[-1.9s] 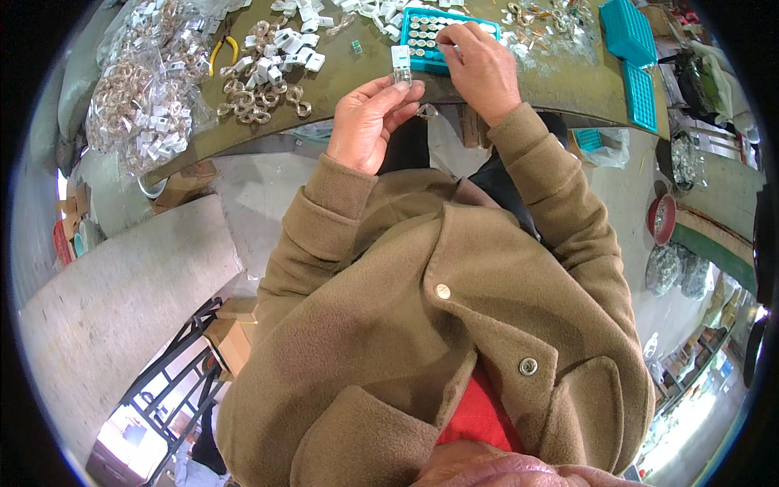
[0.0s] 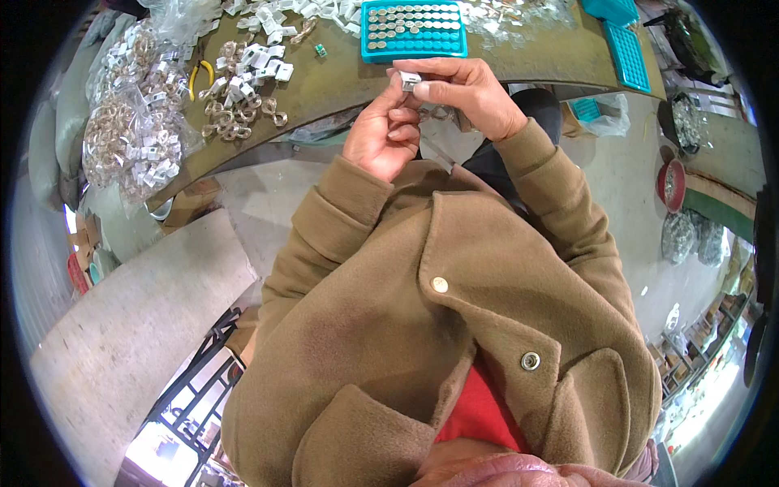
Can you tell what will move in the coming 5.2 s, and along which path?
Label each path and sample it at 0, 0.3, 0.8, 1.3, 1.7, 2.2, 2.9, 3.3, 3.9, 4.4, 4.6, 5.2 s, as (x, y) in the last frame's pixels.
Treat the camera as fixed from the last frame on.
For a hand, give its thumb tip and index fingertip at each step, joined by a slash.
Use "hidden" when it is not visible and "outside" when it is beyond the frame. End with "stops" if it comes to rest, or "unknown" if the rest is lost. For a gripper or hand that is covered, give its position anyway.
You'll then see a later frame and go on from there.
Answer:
LED string light with white battery case: (410, 82) (429, 92) (446, 97) (447, 98) (454, 96) (454, 94) (436, 93) (343, 84) (298, 121) (301, 99) (333, 128) (364, 132)
green circuit board with coiled LED wire: (320, 50) (320, 50) (320, 50) (320, 50) (320, 50) (320, 50) (320, 50) (320, 50) (307, 34) (340, 71) (346, 86) (362, 70)
left hand: (393, 79)/(409, 79) (411, 85)/(427, 91) (439, 96)/(453, 99) (429, 89)/(452, 96) (439, 90)/(454, 97) (440, 88)/(455, 96) (430, 87)/(436, 97) (342, 86)/(349, 88) (268, 84)/(273, 78) (324, 81)/(330, 83) (334, 90)/(334, 99) (358, 76)/(359, 72)
right hand: (419, 86)/(402, 71) (439, 97)/(429, 80) (500, 73)/(505, 51) (500, 84)/(504, 69) (501, 82)/(505, 76) (470, 90)/(468, 85) (451, 90)/(450, 87) (363, 73)/(362, 71) (323, 40)/(327, 35) (347, 77)/(346, 67) (359, 90)/(353, 71) (373, 65)/(380, 60)

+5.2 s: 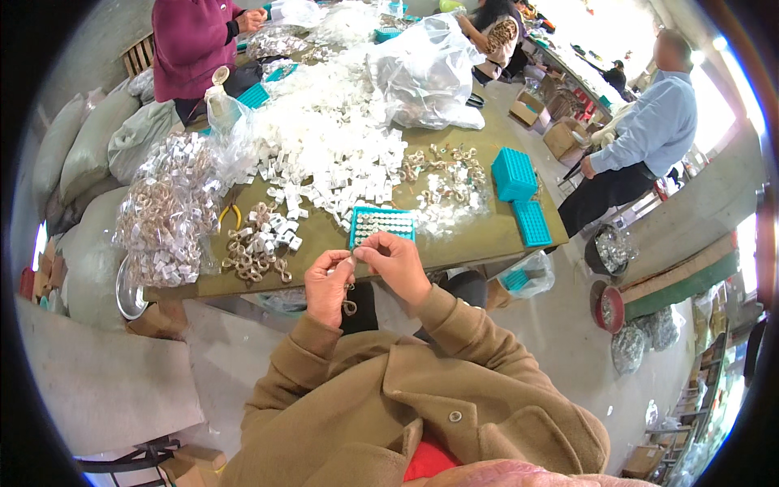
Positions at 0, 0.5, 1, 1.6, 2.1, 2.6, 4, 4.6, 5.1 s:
LED string light with white battery case: (348, 296) hidden hidden hidden (298, 256) (349, 266) (353, 294) (341, 283) (338, 284)
green circuit board with coiled LED wire: (353, 254) (369, 253) (395, 237) (395, 239) (389, 230) (381, 248) (366, 262) (360, 256) (361, 257)
white hinged plastic battery case: hidden hidden hidden hidden (319, 229) (367, 244) (361, 248) stops
left hand: (349, 258)/(350, 255) (366, 261)/(364, 261) (326, 229)/(326, 232) (301, 206)/(293, 208) (325, 216)/(323, 217) (359, 240)/(366, 240) (359, 252)/(359, 249) (346, 250)/(353, 248) (344, 253)/(352, 253)
right hand: (360, 252)/(364, 250) (374, 254)/(375, 251) (395, 243)/(398, 243) (394, 244)/(397, 243) (387, 237)/(392, 237) (383, 246)/(381, 245) (370, 262)/(368, 253) (373, 264)/(373, 262) (375, 266)/(377, 262)

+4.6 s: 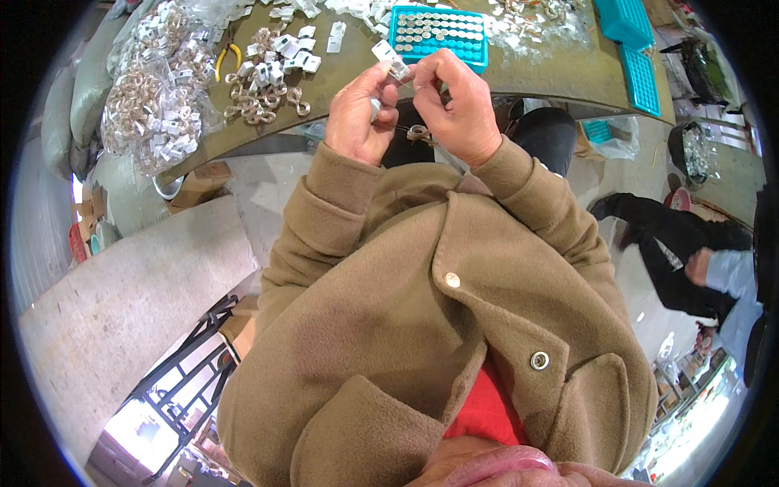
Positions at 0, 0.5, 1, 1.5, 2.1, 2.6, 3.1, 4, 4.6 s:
LED string light with white battery case: (375, 110) (373, 110) (379, 110) (377, 115) (375, 113) (377, 111) (396, 133) (397, 126) (399, 125)
left hand: (379, 64)/(391, 61) (379, 68)/(393, 68) (382, 76)/(389, 71) (384, 79)/(391, 74) (381, 77)/(388, 73) (387, 75)/(392, 67) (401, 84)/(403, 70) (400, 74)/(402, 61) (397, 74)/(400, 66)
right hand: (421, 82)/(420, 79) (424, 85)/(427, 80) (423, 43)/(423, 40) (417, 49)/(418, 43) (407, 49)/(402, 43) (405, 61)/(411, 52) (412, 75)/(412, 72) (414, 68)/(417, 64) (415, 72)/(409, 66)

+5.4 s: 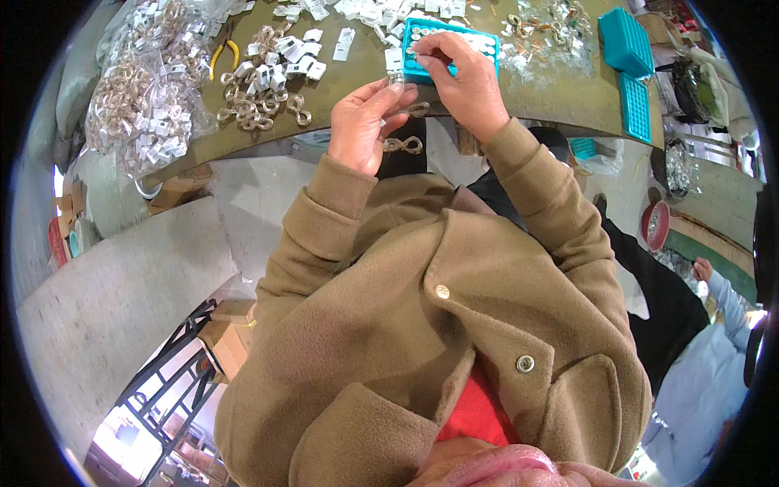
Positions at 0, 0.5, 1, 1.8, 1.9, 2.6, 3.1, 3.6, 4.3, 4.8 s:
LED string light with white battery case: (394, 144) (409, 151) (409, 143) (417, 143) (420, 144) (443, 160) (447, 152) (441, 155) (449, 168) (446, 155)
green circuit board with coiled LED wire: (397, 80) (416, 89) (427, 92) (448, 126) (448, 138) (483, 137) (479, 151) (475, 158) (476, 157) hidden
white hinged plastic battery case: (394, 68) (420, 76) (433, 81) (443, 106) (447, 106) (470, 128) (471, 125) stops
left hand: (395, 85)/(399, 80) (417, 94)/(419, 85) (425, 98)/(430, 88) (427, 98)/(437, 101) (428, 98)/(441, 104) (464, 128)/(469, 132) (469, 123)/(476, 126) (463, 122)/(475, 129) (471, 114)/(483, 127) (468, 124)/(473, 131)
right hand: (425, 60)/(422, 52) (432, 89)/(431, 83) (442, 82)/(441, 71) (455, 110)/(437, 88) (451, 122)/(440, 88) (488, 140)/(490, 112) (508, 117)/(523, 93) (522, 119)/(527, 111) (499, 125)/(498, 119) (490, 126)/(490, 121)

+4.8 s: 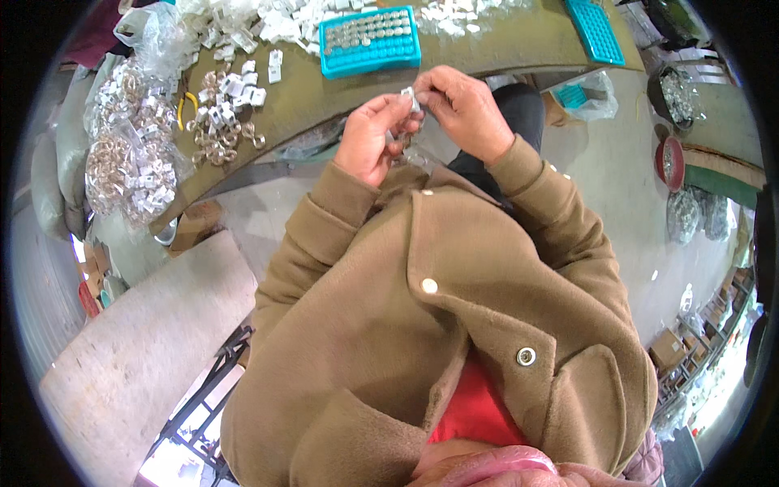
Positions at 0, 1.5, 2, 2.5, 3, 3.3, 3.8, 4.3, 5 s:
LED string light with white battery case: (389, 136) (215, 102) hidden hidden hidden hidden hidden hidden hidden
white hinged plastic battery case: (411, 100) (220, 84) hidden hidden hidden hidden hidden hidden hidden
white hinged plastic battery case: (275, 66) (275, 66) (275, 66) (275, 66) (275, 66) (275, 66) (274, 66) (283, 63) (358, 80)
green circuit board with coiled LED wire: hidden outside outside (389, 24) (384, 53) (387, 58) (396, 55) (378, 62) (378, 68)
left hand: (401, 100)/(411, 105) (221, 85)/(220, 74) (191, 92)/(191, 76) (393, 42)/(378, 28) (380, 62)/(379, 64) (383, 70)/(381, 69) (287, 65)/(284, 61) (286, 67)/(282, 64) (355, 87)/(358, 75)
right hand: (424, 94)/(423, 89) outside outside (400, 15)/(392, 10) (391, 51)/(397, 54) (392, 61)/(392, 60) (396, 64)/(398, 63) (380, 72)/(386, 71) (383, 77)/(382, 78)

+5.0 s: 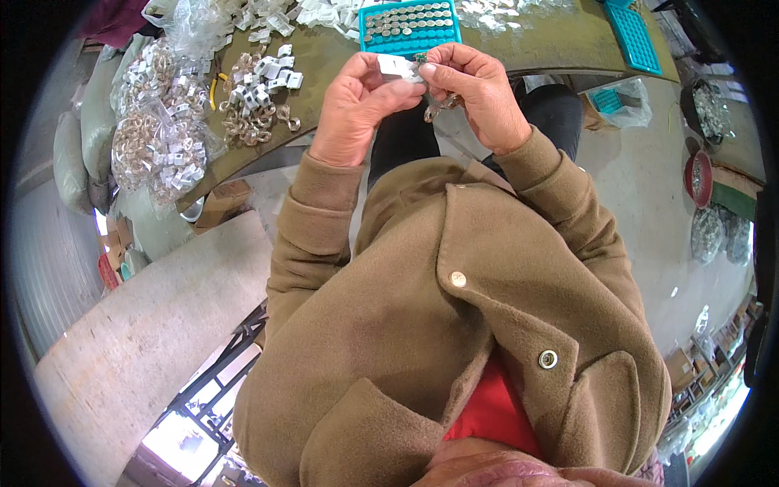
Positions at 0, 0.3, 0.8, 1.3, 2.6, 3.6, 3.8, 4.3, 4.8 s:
white hinged plastic battery case: (399, 68) (398, 52) (414, 50) (386, 61) (425, 72) (413, 48) (413, 52) (413, 52) (407, 49)
green circuit board with coiled LED wire: (421, 58) (411, 69) (414, 63) (399, 72) (426, 82) (417, 62) stops
left hand: (397, 75)/(400, 64) (398, 70)/(394, 51) (413, 70)/(411, 54) (381, 66)/(394, 59) (426, 83)/(434, 77) (414, 68)/(420, 58) (415, 74)/(418, 60) (412, 65)/(417, 58) (401, 59)/(412, 59)
right hand: (426, 67)/(424, 68) (425, 69)/(421, 72) (422, 70)/(419, 70) (425, 75)/(421, 64) (453, 24)/(452, 21) (427, 58)/(433, 48) (424, 64)/(429, 58) (429, 58)/(426, 57) (438, 27)/(435, 22)

